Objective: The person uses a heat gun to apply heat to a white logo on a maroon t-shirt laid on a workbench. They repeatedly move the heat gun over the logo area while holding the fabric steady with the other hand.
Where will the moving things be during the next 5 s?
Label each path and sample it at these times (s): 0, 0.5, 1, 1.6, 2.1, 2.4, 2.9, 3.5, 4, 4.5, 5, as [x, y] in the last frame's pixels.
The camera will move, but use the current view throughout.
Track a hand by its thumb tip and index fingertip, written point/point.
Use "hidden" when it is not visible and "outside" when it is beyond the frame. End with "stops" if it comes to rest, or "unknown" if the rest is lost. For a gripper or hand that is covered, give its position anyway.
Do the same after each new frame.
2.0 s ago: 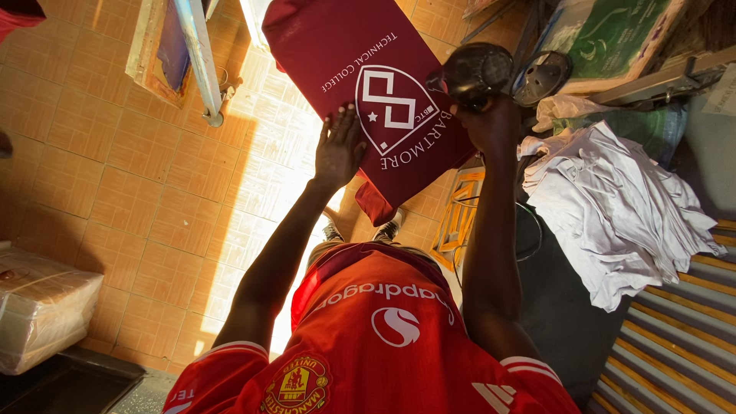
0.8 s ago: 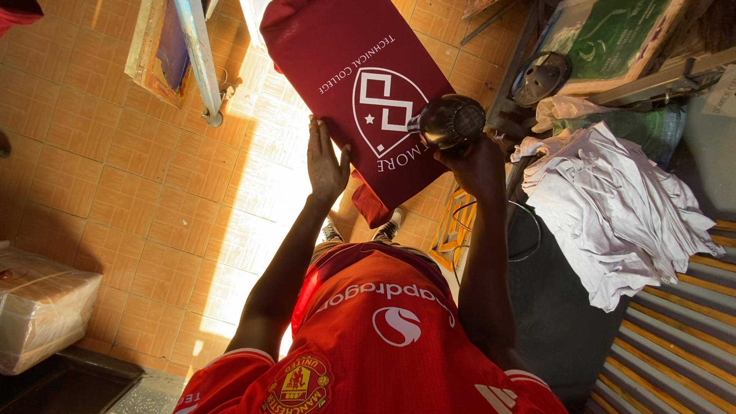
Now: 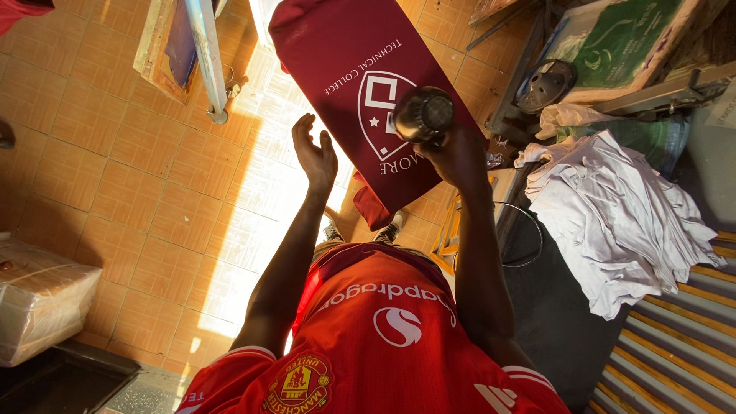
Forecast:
black heat gun: [422, 115] [476, 113] [441, 98] [381, 44] [394, 56] [415, 75] [446, 105] [449, 137] [415, 158] [428, 167] [455, 166]
maroon t-shirt with white logo: [374, 97] [374, 97] [374, 97] [374, 97] [374, 97] [374, 97] [374, 97] [374, 97] [368, 108] [303, 146] [70, 41]
left hand: [325, 134]/[315, 116] [346, 137]/[341, 119] [343, 141]/[339, 124] [345, 138]/[335, 120] [339, 136]/[336, 121] [343, 140]/[339, 124] [331, 155]/[327, 141] [329, 144]/[327, 131] [329, 149]/[328, 141] [327, 154]/[327, 146] [329, 155]/[333, 147]
right hand: [422, 146]/[436, 154] [452, 137]/[475, 155] [427, 131]/[436, 129] [374, 86]/[382, 77] [390, 99]/[397, 88] [410, 110]/[421, 98] [437, 136]/[453, 132] [436, 166]/[461, 162] [408, 184]/[422, 183] [408, 197]/[420, 195] [425, 191]/[425, 189]

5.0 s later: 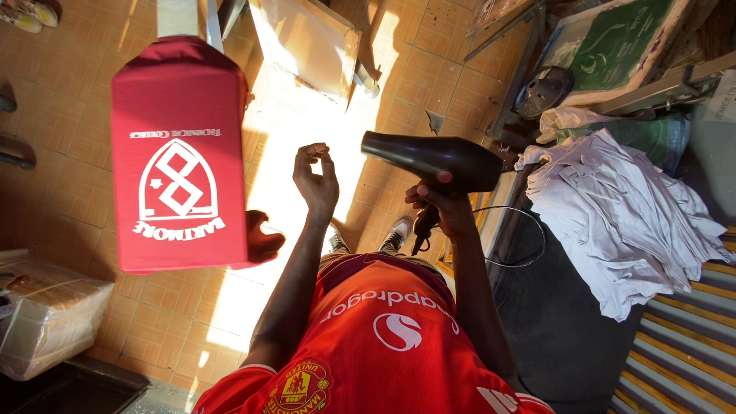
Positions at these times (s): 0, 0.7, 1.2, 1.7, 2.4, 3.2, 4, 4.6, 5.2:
black heat gun: [446, 163] [503, 167] [524, 154] [511, 121] [492, 124] [479, 137] [457, 121] [409, 82] [425, 41]
maroon t-shirt with white logo: hidden [487, 25] [487, 25] [392, 82] stops
left hand: [324, 156]/[327, 148] [369, 157]/[366, 159] [387, 166]/[385, 152] [384, 170]/[379, 149] [386, 170]/[379, 143] [384, 171]/[377, 150] [380, 170]/[374, 149] [382, 170]/[375, 150] [378, 158]/[370, 133]
right hand: [418, 188]/[418, 187] [464, 184]/[466, 182] [483, 165]/[487, 170] [479, 142]/[503, 131] [468, 147]/[493, 145] [462, 163]/[479, 163] [443, 151]/[461, 139] [399, 115]/[414, 104] [410, 77]/[422, 69]

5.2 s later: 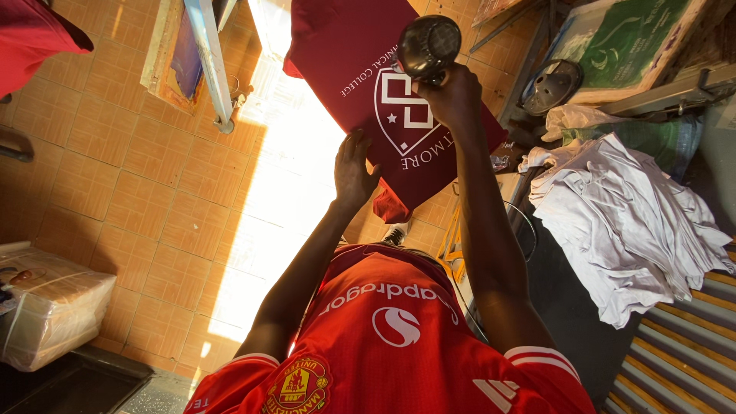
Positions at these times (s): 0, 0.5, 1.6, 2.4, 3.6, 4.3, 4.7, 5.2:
black heat gun: [428, 48] [471, 72] [464, 102] [421, 82] [445, 120] [453, 141] [486, 102] [480, 126]
left hand: [378, 166]/[369, 141] [380, 159]/[365, 132] [389, 161]/[364, 129] [373, 156]/[357, 140] [384, 154]/[362, 129] [388, 142]/[361, 118] [391, 140]/[369, 120] [389, 144]/[369, 125]
right hand: [412, 86]/[425, 77] [453, 106]/[463, 102] [450, 134]/[465, 118] [416, 116]/[422, 111] [436, 153]/[444, 138] [445, 170]/[457, 150] [467, 128]/[485, 128] [465, 151]/[483, 146]

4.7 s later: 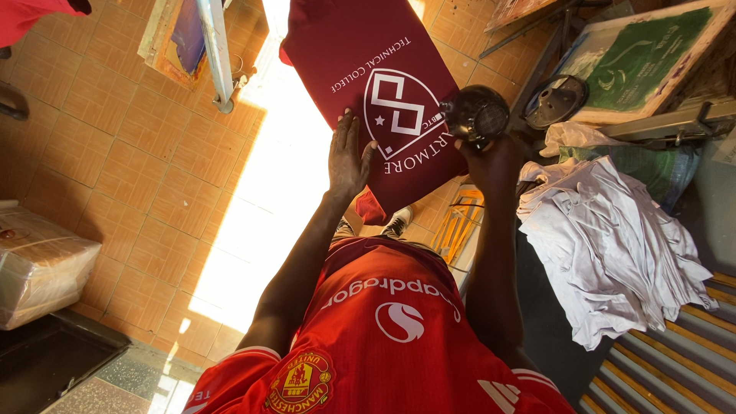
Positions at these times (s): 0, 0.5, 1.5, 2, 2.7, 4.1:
black heat gun: [475, 115] [467, 139] [482, 165] [444, 185] [399, 108] [394, 61]
left hand: [377, 142]/[358, 119] [375, 146]/[358, 124] [363, 147]/[358, 126] [353, 143]/[349, 124] [364, 147]/[344, 122] [355, 135]/[353, 135]
right hand: [453, 140]/[472, 141] [448, 163]/[468, 160] [450, 181]/[471, 163] [441, 208]/[455, 196] [396, 140]/[408, 143] [388, 96]/[398, 88]

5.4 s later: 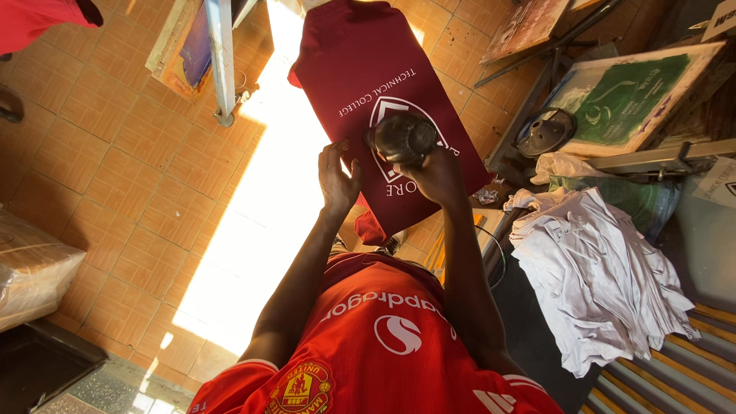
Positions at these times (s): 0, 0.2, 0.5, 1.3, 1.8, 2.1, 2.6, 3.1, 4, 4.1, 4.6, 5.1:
black heat gun: [403, 139] [417, 162] [462, 168] [437, 88] [423, 107] [417, 114] [446, 131] [449, 150] [455, 171] [453, 175] [435, 197] [491, 171]
left hand: [356, 162]/[349, 144] [356, 165]/[349, 147] [360, 170]/[356, 152] [360, 176]/[358, 163] [358, 172]/[356, 160] [359, 170]/[355, 153] [366, 170]/[349, 141] [354, 161]/[331, 128] [340, 161]/[334, 145] [342, 160]/[336, 145] [337, 167]/[334, 147] [336, 165]/[334, 146]
right hand: [402, 173]/[408, 162] [412, 193]/[418, 174] [440, 198]/[465, 176] [418, 121]/[432, 117] [413, 143]/[422, 130] [412, 153]/[418, 139] [435, 162]/[445, 156] [440, 177]/[451, 170] [440, 198]/[458, 185] [437, 202]/[455, 194] [430, 227]/[442, 217] [463, 196]/[490, 187]

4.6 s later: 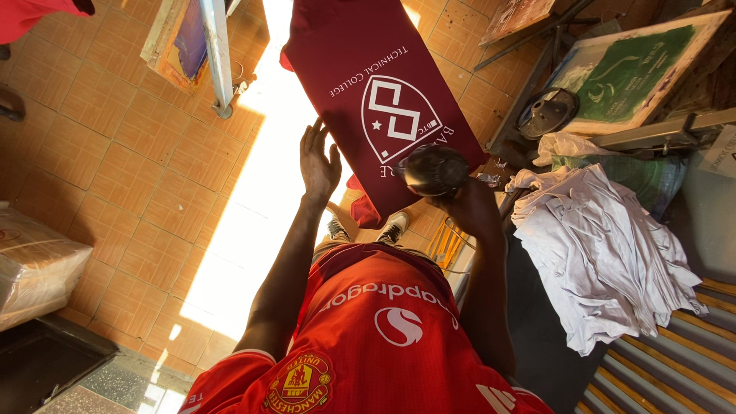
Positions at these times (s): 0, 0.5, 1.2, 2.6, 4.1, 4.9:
black heat gun: [434, 171] [490, 144] [423, 84] [421, 160] [366, 67] [385, 78]
maroon t-shirt with white logo: [379, 94] [380, 94] [374, 95] [365, 102] stops
left hand: [334, 146]/[330, 126] [334, 145]/[330, 125] [332, 148]/[328, 130] [328, 148]/[321, 130] [328, 153]/[318, 136] [321, 151]/[328, 151]
right hand: [429, 201]/[441, 192] [462, 170]/[489, 160] [411, 117]/[421, 108] [412, 194]/[433, 162] [360, 102]/[370, 96] [380, 113]/[387, 105]

